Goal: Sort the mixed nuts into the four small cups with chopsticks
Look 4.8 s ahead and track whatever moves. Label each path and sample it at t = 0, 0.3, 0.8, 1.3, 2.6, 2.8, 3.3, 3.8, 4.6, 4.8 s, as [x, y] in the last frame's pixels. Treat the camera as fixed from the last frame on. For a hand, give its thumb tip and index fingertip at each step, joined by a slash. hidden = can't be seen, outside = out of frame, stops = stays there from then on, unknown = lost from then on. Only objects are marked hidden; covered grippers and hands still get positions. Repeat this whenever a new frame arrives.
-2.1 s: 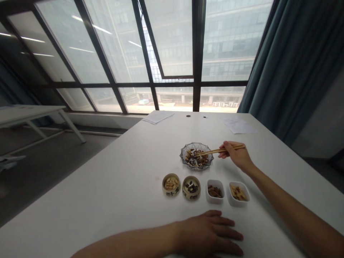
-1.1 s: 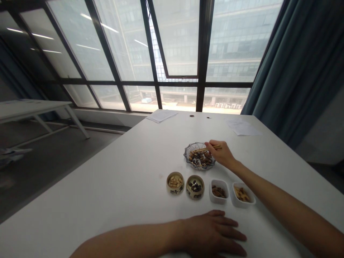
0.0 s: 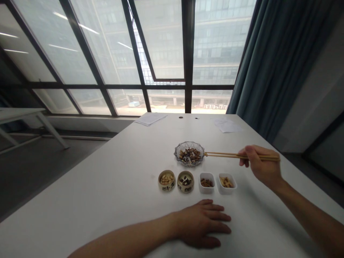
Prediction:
pair of wooden chopsticks: [242, 156] [272, 174] [278, 188] hidden [214, 145] [209, 140] [210, 134] [210, 138] [204, 144] [205, 145]
small tan nut: [206, 154] [222, 168] [236, 182] hidden hidden hidden hidden hidden hidden hidden
left hand: [220, 250]/[232, 234] [222, 251]/[232, 234] [222, 251]/[232, 234] [222, 251]/[233, 233] [221, 249]/[232, 234] [219, 244]/[231, 234] [217, 238]/[231, 234] stops
right hand: [244, 147]/[238, 156] [272, 163]/[264, 175] [269, 180]/[279, 198] unknown

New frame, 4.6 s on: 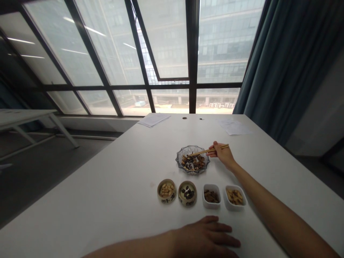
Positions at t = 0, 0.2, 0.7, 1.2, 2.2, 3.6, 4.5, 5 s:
pair of wooden chopsticks: [209, 150] [209, 151] [216, 145] [230, 159] [222, 139] [206, 152] [225, 165] [221, 153]
dark brown nut: hidden [189, 156] [192, 150] [213, 182] hidden hidden hidden hidden
dark brown nut: hidden hidden hidden hidden hidden [186, 158] [211, 193] hidden
right hand: [212, 139]/[210, 148] [211, 140]/[211, 149] [224, 133]/[222, 141] [232, 138]/[233, 149] [232, 128]/[227, 136] [210, 140]/[209, 148] [225, 143]/[227, 153] [226, 135]/[227, 145]

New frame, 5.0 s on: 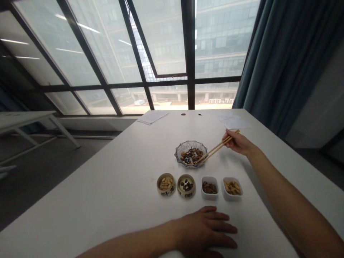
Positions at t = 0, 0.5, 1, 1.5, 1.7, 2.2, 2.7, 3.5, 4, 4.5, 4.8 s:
pair of wooden chopsticks: [218, 147] [207, 143] [203, 146] [217, 138] [231, 142] [239, 159] [224, 136] [202, 146] stops
small tan nut: hidden hidden [182, 154] [192, 146] [213, 154] [232, 184] hidden hidden hidden hidden hidden
right hand: [223, 129]/[224, 139] [210, 133]/[208, 140] [205, 137]/[205, 144] [224, 128]/[222, 133] [235, 128]/[237, 134] [239, 140]/[239, 148] [233, 125]/[234, 131] [203, 138]/[203, 144] stops

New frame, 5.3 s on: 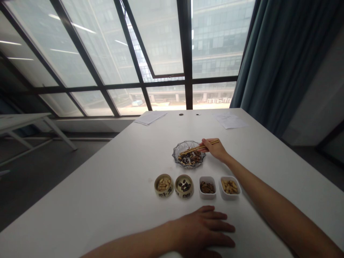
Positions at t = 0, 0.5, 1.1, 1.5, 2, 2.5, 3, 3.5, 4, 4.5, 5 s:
pair of wooden chopsticks: [199, 147] [200, 144] [191, 158] [193, 149] [207, 141] [203, 145] [211, 139] [234, 150] [241, 159] [235, 148] [211, 136]
pale peanut: [180, 155] [178, 152] [167, 177] hidden hidden hidden hidden hidden hidden hidden hidden
small tan nut: hidden hidden hidden hidden hidden [185, 153] [189, 149] [219, 171] [232, 184] hidden hidden
right hand: [200, 139]/[200, 145] [204, 133]/[202, 141] [193, 144]/[192, 154] [201, 135]/[197, 144] [203, 132]/[205, 139] [201, 137]/[202, 143] [211, 128]/[211, 136] [236, 132]/[236, 140] [241, 139]/[243, 147] [239, 130]/[240, 137] [218, 126]/[214, 133]

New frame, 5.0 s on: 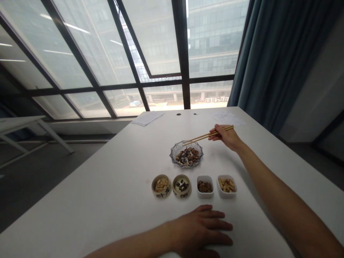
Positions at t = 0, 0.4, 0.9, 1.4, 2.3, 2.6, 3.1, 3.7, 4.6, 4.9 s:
pair of wooden chopsticks: [208, 135] [197, 146] [195, 148] [199, 144] [234, 156] [237, 151] [207, 137] [201, 146] [215, 151] [217, 157]
small tan nut: hidden hidden [177, 158] [178, 154] [227, 181] hidden hidden hidden hidden hidden
dark brown nut: hidden hidden hidden hidden hidden hidden hidden [183, 156] [198, 174] [204, 184]
right hand: [214, 125]/[211, 132] [198, 138]/[197, 143] [195, 141]/[195, 147] [201, 134]/[199, 141] [235, 136]/[235, 144] [237, 132]/[237, 140] [213, 124]/[211, 133] [201, 136]/[200, 143] [218, 132]/[218, 141] [218, 136]/[219, 146]

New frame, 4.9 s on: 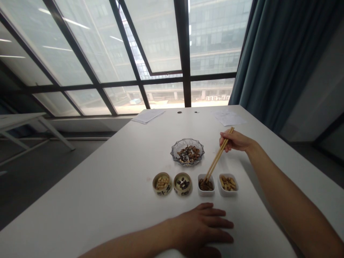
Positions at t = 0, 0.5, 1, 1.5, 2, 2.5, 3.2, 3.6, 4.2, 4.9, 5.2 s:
pair of wooden chopsticks: [219, 155] [218, 153] [211, 136] [210, 136] [198, 144] [196, 146] [208, 138] [220, 154] [217, 148] [200, 144] [200, 144]
dark brown nut: hidden hidden hidden hidden hidden [178, 154] [183, 151] [206, 180] hidden hidden hidden
right hand: [220, 134]/[220, 144] [220, 134]/[220, 142] [220, 121]/[218, 131] [215, 124]/[212, 133] [199, 135]/[199, 141] [194, 140]/[195, 145] [214, 124]/[214, 132] [222, 133]/[222, 142] [221, 127]/[221, 137] [201, 136]/[200, 142] [199, 138]/[199, 143]

